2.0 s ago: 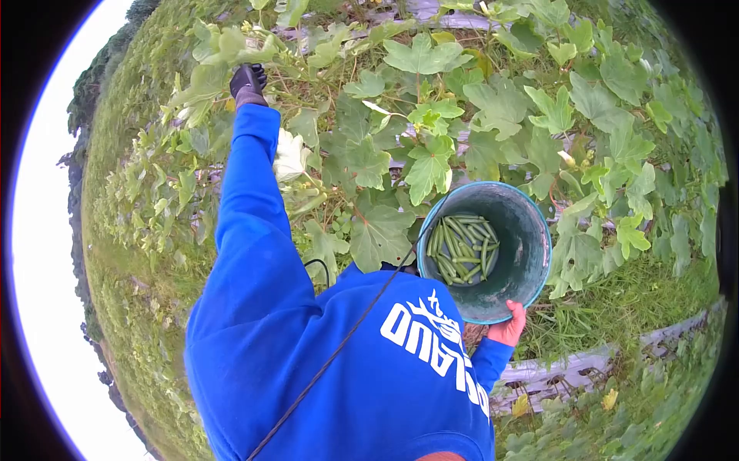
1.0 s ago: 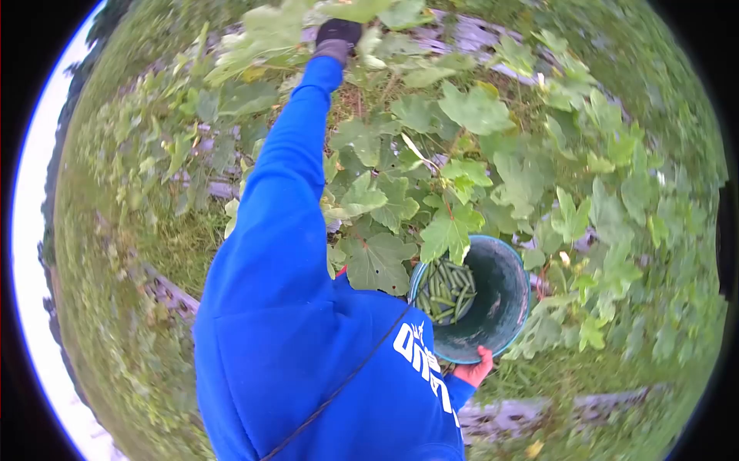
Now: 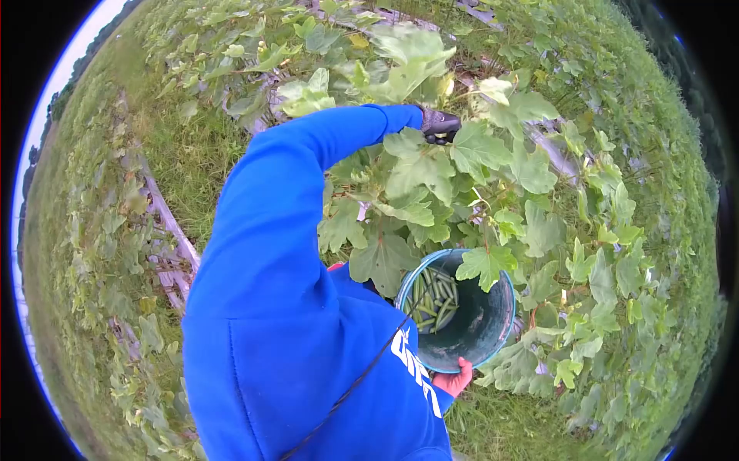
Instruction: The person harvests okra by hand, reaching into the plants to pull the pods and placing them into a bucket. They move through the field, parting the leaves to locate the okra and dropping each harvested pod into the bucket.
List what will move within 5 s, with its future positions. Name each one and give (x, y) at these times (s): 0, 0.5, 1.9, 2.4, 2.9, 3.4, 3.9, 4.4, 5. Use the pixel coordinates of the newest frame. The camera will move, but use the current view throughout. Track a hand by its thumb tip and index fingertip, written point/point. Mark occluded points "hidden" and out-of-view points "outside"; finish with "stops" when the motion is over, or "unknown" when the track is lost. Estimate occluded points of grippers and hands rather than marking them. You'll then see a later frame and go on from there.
teal bucket with okra: (456, 310) (439, 326) (444, 341) (442, 349) (437, 332) (448, 328) (450, 318) (454, 320) (458, 330)
green okra pod: hidden hidden hidden (342, 267) (447, 343) hidden hidden hidden hidden
left hand: (450, 145)/(446, 145) (454, 338)/(447, 315) (384, 168)/(393, 182) (333, 269)/(331, 288) (462, 311)/(450, 294) (424, 115)/(416, 120) (389, 158)/(393, 161) (434, 127)/(431, 124) (473, 95)/(466, 89)
right hand: (464, 361)/(468, 347) (451, 379)/(459, 366) (445, 393)/(455, 382) (443, 401)/(455, 389) (449, 384)/(458, 372) (451, 379)/(457, 370) (457, 370)/(463, 359) (456, 370)/(461, 360) (447, 380)/(450, 375)

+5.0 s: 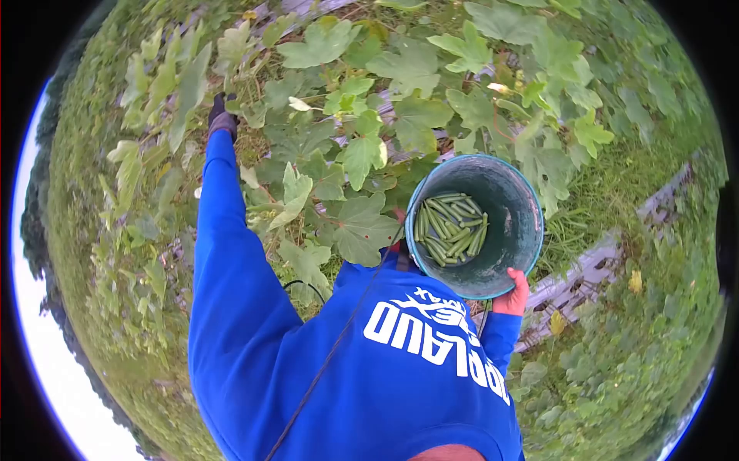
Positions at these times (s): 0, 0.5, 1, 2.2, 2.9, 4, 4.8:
teal bucket with okra: (475, 226) (485, 236) (499, 253) (491, 253) (495, 262) (490, 261) (482, 234)
left hand: (234, 94)/(228, 97) (341, 65)/(339, 62) (474, 69)/(452, 62) (483, 118)/(498, 143) (396, 246)/(408, 249) (322, 247)/(336, 249) (423, 157)/(428, 150)
right hand: (514, 271)/(513, 262) (519, 283)/(522, 269) (514, 304)/(519, 291) (516, 298)/(516, 281) (524, 302)/(525, 284) (526, 298)/(528, 283) (518, 284)/(517, 275)

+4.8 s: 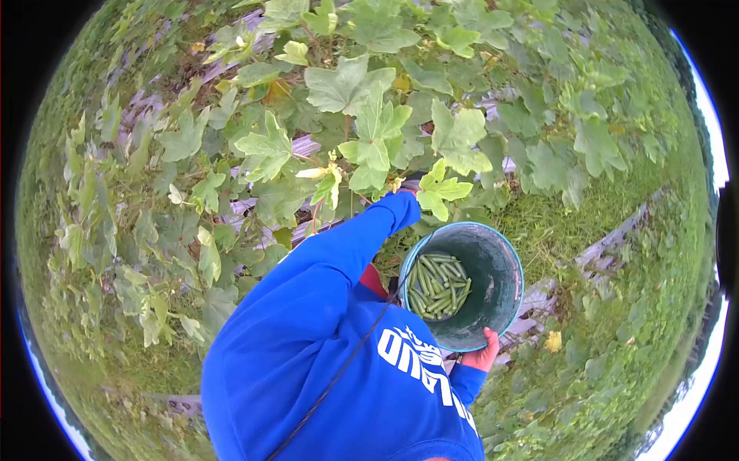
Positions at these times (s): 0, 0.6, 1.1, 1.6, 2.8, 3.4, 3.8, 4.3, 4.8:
teal bucket with okra: (462, 287) (461, 300) (462, 310) (470, 307) (512, 320) (549, 313) (581, 298) (604, 305) (607, 297)
green okra pod: hidden hidden (403, 300) (496, 341) hidden hidden hidden hidden hidden
left hand: (424, 210)/(427, 203) (425, 219)/(418, 212) (408, 307)/(412, 316) (492, 345)/(474, 334) (525, 332)/(521, 324) (586, 292)/(578, 295) (651, 205)/(650, 210) (636, 269)/(635, 261) (616, 252)/(614, 241)
right hand: (490, 333)/(489, 325) (493, 335)/(487, 321) (496, 337)/(491, 321) (501, 333)/(499, 319) (521, 350)/(522, 339) (551, 348)/(552, 341) (581, 330)/(581, 323) (608, 331)/(606, 324) (610, 321)/(610, 314)

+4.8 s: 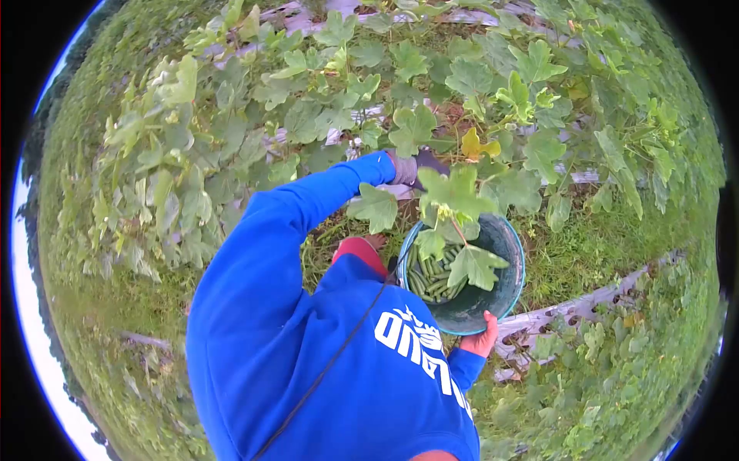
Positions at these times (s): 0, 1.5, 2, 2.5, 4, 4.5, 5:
teal bucket with okra: (462, 273) (485, 265) (504, 276) (529, 274) (577, 194) (581, 202) (583, 207)
green okra pod: hidden hidden hidden hidden hidden (488, 125) (526, 126)
left hand: (415, 185)/(412, 176) (505, 262)/(491, 257) (519, 259)/(514, 263) (496, 226)/(497, 232) (415, 84)/(407, 83) (495, 132)/(485, 127) (468, 116)/(454, 125)
right hand: (489, 317)/(489, 305) (525, 297)/(524, 285) (537, 312)/(536, 299) (552, 315)/(553, 303) (609, 226)/(603, 220) (607, 233)/(603, 227) (605, 242)/(603, 238)

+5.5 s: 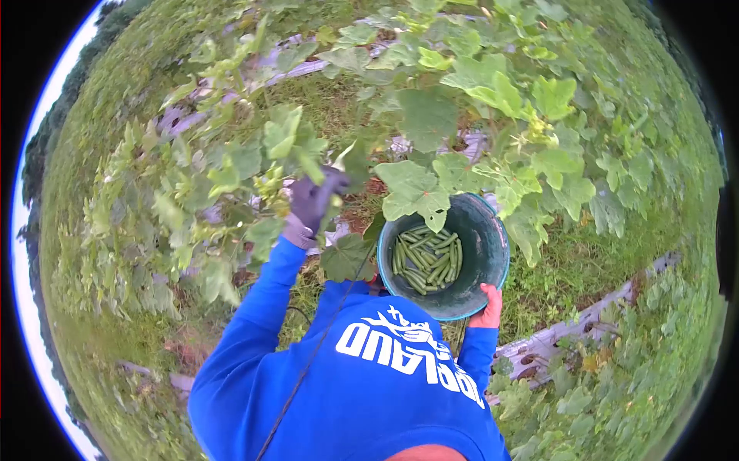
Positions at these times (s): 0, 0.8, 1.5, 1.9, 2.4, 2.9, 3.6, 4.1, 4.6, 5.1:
teal bucket with okra: (443, 256) (441, 259) (443, 247) (441, 247) (444, 251) (453, 264) (484, 281) (530, 262) (545, 226) (554, 224)
green okra pod: hidden hidden hidden (319, 137) (313, 152) (311, 150) hidden hidden hidden hidden
left hand: (338, 179)/(344, 180) (255, 55)/(254, 59) (266, 149)/(281, 139) (305, 143)/(310, 135) (297, 161)/(297, 162) (293, 168)/(290, 173) (417, 123)/(432, 132) (448, 96)/(444, 82) (472, 115)/(468, 105) (410, 155)/(410, 145)
right hand: (487, 286)/(488, 277) (481, 289)/(485, 280) (485, 278)/(486, 267) (483, 274)/(478, 264) (483, 278)/(479, 267) (493, 296)/(490, 286) (528, 306)/(524, 295) (564, 292)/(559, 282) (582, 253)/(577, 246) (588, 248)/(584, 241)

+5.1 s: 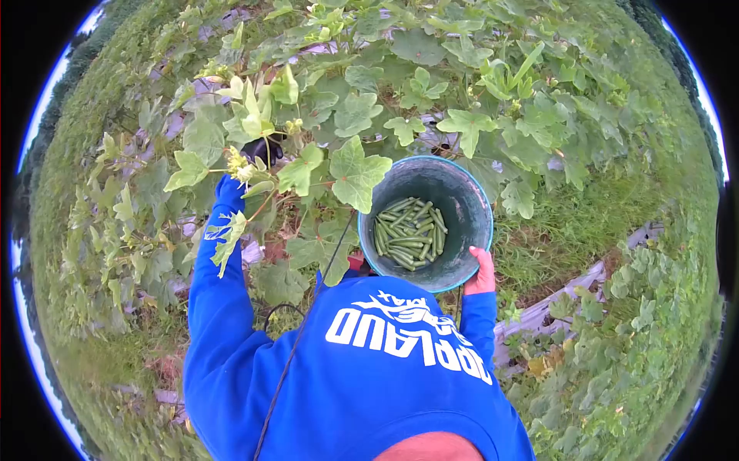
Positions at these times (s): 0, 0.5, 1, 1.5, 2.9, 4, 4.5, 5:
teal bucket with okra: (425, 225) (434, 237) (439, 243) (472, 251) (434, 241) (432, 247) (446, 230) (453, 214)
left hand: (246, 182)/(249, 172) (263, 223)/(265, 214) (285, 259)/(287, 250) (265, 262)/(269, 260) (235, 189)/(251, 180) (267, 340)/(284, 329) (284, 48)/(306, 48) (277, 47)/(278, 48)
right hand: (477, 250)/(476, 240) (487, 257)/(484, 246) (493, 262)/(489, 249) (514, 276)/(510, 264) (488, 257)/(480, 246) (488, 258)/(482, 244) (496, 250)/(494, 238) (493, 245)/(491, 238)

